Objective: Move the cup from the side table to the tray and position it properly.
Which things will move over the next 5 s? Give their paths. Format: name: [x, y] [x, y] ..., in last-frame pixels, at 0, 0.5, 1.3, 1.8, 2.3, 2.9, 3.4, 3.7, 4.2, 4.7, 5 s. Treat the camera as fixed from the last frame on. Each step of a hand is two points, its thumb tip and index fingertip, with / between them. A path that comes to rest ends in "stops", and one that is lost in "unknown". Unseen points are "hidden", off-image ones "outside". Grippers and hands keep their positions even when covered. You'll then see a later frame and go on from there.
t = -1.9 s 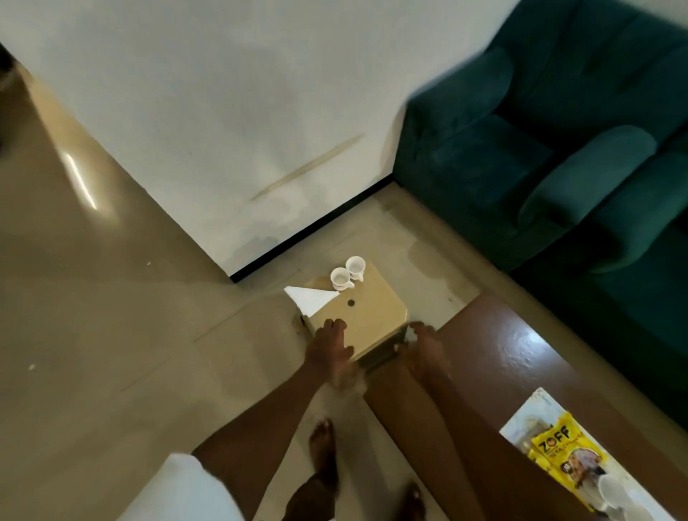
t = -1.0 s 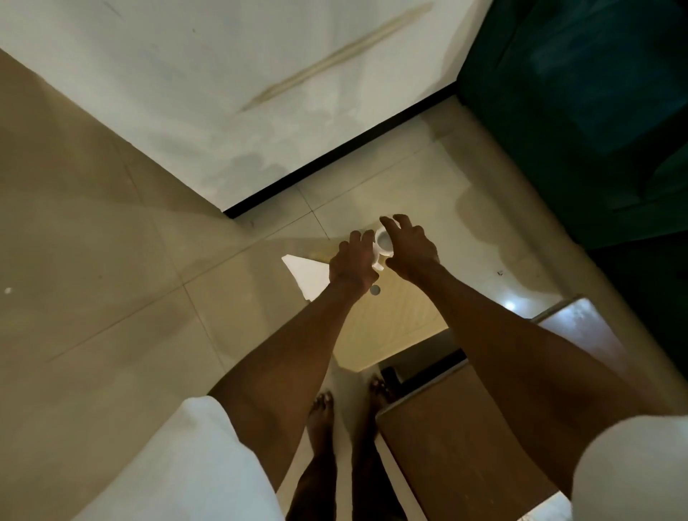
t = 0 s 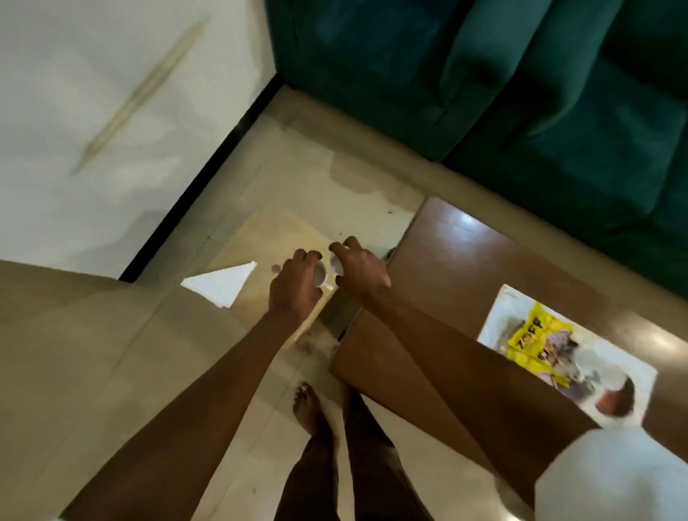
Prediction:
small white cup: [316, 274] [482, 391] [613, 433] [581, 402] [583, 408] [581, 403] [576, 399] stops
small white cup: [340, 264] [516, 402] [667, 476] [612, 416] [608, 411] [601, 409] [599, 410] [605, 412] stops
left hand: [321, 292]/[316, 258] [491, 420]/[501, 375] [617, 452]/[631, 423] [581, 414]/[600, 392] [584, 418]/[606, 396] [596, 413]/[603, 397] [589, 411]/[600, 397] [567, 407]/[604, 386] [594, 376]/[599, 339] [591, 377]/[594, 351] [592, 378]/[595, 349]
right hand: [339, 280]/[334, 249] [519, 427]/[530, 391] [663, 491]/[679, 468] [607, 428]/[629, 411] [607, 420]/[623, 404] [602, 422]/[617, 402] [602, 425]/[617, 402] [617, 419]/[636, 407] [622, 395]/[638, 368] [622, 395]/[629, 371] [621, 395]/[629, 369]

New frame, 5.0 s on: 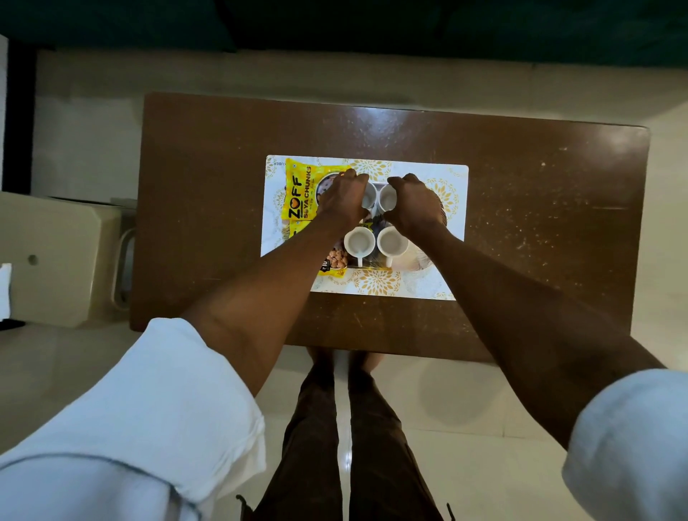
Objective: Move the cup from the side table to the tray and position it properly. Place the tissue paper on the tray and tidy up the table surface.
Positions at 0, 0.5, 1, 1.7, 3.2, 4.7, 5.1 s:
folded white tissue: [4, 292] [4, 292] [4, 292] outside [15, 253] [414, 275] [425, 255]
left hand: [363, 211]/[361, 178] [343, 263]/[334, 237] [141, 344]/[137, 320] outside outside [411, 270]/[401, 262] [421, 238]/[412, 241]
right hand: [386, 215]/[393, 182] [372, 259]/[375, 232] [182, 348]/[181, 330] outside outside [430, 278]/[435, 277] [441, 260]/[446, 259]

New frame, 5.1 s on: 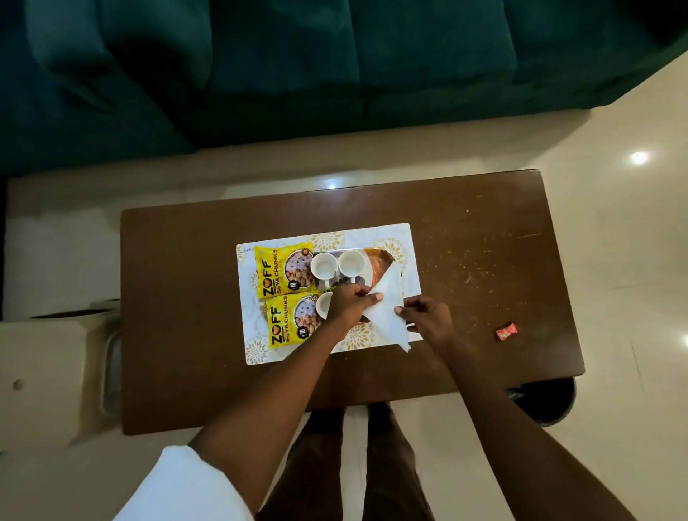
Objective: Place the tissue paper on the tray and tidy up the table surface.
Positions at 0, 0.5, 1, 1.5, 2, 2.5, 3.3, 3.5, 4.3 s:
folded white tissue: [388, 306] [378, 276] stops
red candy wrapper: [506, 331] [506, 331] [506, 331] [506, 331] [506, 331] [506, 331] [509, 330] [492, 321] [413, 279]
left hand: [379, 295]/[373, 298] [348, 278]/[349, 286] [363, 280]/[363, 285] [375, 284]/[374, 288] [439, 336]/[432, 329] [470, 344]/[473, 315] [438, 339]/[450, 305] [422, 343]/[427, 311] [346, 368]/[339, 332]
right hand: [400, 310]/[405, 307] [389, 281]/[393, 278] [384, 285]/[395, 268] [391, 290]/[395, 258] [472, 331]/[474, 327] [516, 336]/[533, 333] [506, 331]/[514, 327] [493, 325]/[503, 321] [415, 284]/[418, 274]

